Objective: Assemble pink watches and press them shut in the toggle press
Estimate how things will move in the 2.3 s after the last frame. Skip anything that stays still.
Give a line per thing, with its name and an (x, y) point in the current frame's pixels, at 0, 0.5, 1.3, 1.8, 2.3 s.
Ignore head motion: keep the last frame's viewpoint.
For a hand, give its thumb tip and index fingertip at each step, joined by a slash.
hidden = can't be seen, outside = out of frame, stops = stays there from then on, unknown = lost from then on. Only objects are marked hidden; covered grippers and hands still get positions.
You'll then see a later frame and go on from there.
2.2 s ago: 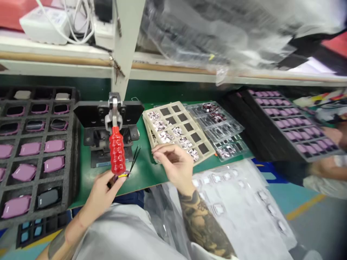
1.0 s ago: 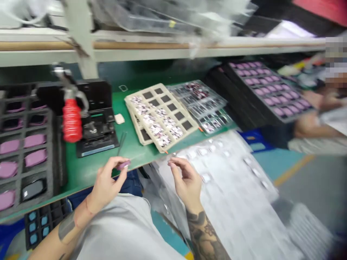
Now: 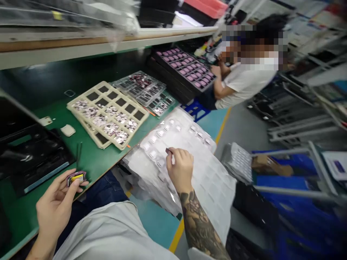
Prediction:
red toggle press handle: outside outside outside (46, 130) (47, 35)
pink watch body: (76, 178) (46, 181) (41, 184) (54, 183) (46, 199)
pink watch back cover: (168, 151) (52, 180) (40, 182) (54, 182) (46, 197)
left hand: (82, 177)/(76, 168) (46, 181)/(46, 172) (39, 189)/(43, 178) (59, 185)/(54, 175) (52, 203)/(41, 189)
right hand: (169, 153)/(166, 151) (56, 184)/(44, 181) (42, 177)/(37, 180) outside (57, 165)/(35, 163)

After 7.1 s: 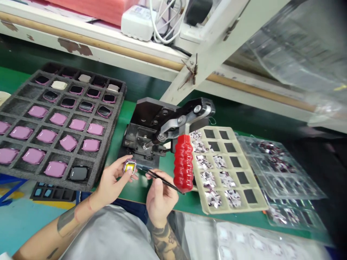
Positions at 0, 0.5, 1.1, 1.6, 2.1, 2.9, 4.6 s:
pink watch body: (130, 167) (132, 167) (125, 167) (128, 172) (139, 173) (138, 177) (145, 173)
small watch button piece: hidden hidden hidden (223, 155) (178, 179) (142, 176) hidden
left hand: (133, 170)/(133, 156) (131, 168)/(132, 156) (130, 172)/(127, 162) (132, 177)/(129, 169) (140, 176)/(140, 170) (139, 179)/(142, 174) (148, 180)/(144, 164)
right hand: (155, 178)/(156, 174) (164, 184)/(160, 184) (169, 175)/(165, 169) (226, 158)/(225, 157) (180, 178)/(178, 176) (146, 175)/(141, 174) outside

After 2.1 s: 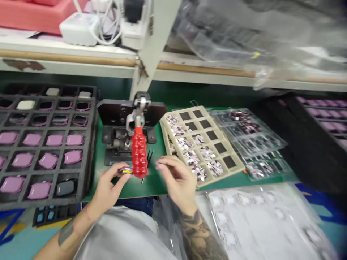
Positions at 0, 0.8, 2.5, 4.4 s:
red toggle press handle: (139, 153) (139, 153) hidden (207, 126)
pink watch body: (126, 170) (123, 174) (132, 169) (126, 180)
pink watch back cover: hidden hidden (296, 220) (126, 179)
small watch button piece: (158, 165) (126, 172) hidden hidden
left hand: (127, 173)/(127, 167) (125, 176)/(128, 170) (135, 175)/(129, 161) (128, 189)/(126, 176)
right hand: (159, 164)/(158, 162) (130, 170)/(125, 171) (291, 222)/(277, 211) (146, 130)/(149, 91)

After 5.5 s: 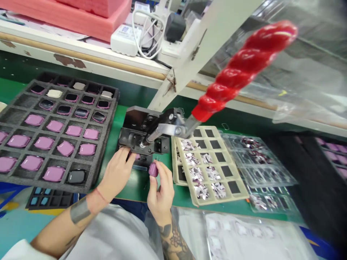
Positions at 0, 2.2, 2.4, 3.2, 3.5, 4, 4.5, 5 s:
black tweezers: hidden (168, 181) (175, 191) (160, 190) (157, 195) (155, 185) (162, 182) (165, 172)
pink watch body: hidden hidden (67, 155) (131, 174) (129, 173) (129, 177) (131, 173) (123, 170)
right hand: (154, 177)/(155, 162) (168, 181)/(164, 172) (165, 184)/(165, 178) (149, 185)/(149, 179) (147, 188)/(145, 183) (147, 181)/(144, 177) (159, 182)/(155, 178) (168, 173)/(163, 166)

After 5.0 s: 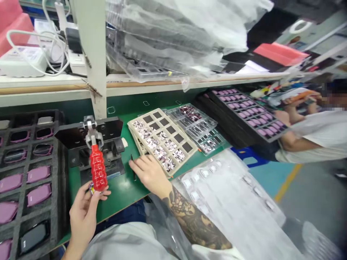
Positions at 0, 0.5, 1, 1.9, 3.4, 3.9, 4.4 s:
black tweezers: (133, 167) (128, 174) stops
pink watch body: (94, 189) (98, 190) (100, 185) (113, 201) hidden (107, 188) (108, 186)
pink watch back cover: hidden hidden hidden hidden (220, 165) (231, 170) (226, 184)
small watch button piece: hidden (152, 126) (144, 150) hidden hidden hidden hidden
left hand: (99, 190)/(96, 181) (100, 191)/(98, 184) (101, 187)/(103, 184) (113, 200)/(110, 197) unknown
right hand: (135, 166)/(129, 163) (155, 127)/(152, 127) (146, 149)/(144, 146) (111, 211)/(110, 190) (214, 165)/(218, 163) (230, 176)/(226, 169) (225, 185)/(220, 182)

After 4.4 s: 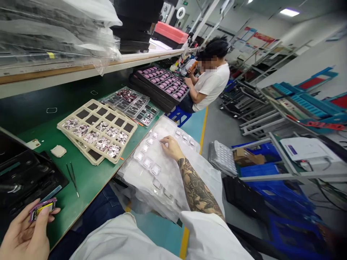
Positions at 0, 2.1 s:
pink watch body: (43, 208) (40, 218)
pink watch back cover: (163, 142) (40, 217)
left hand: (50, 205)/(36, 197) (43, 220)/(39, 209)

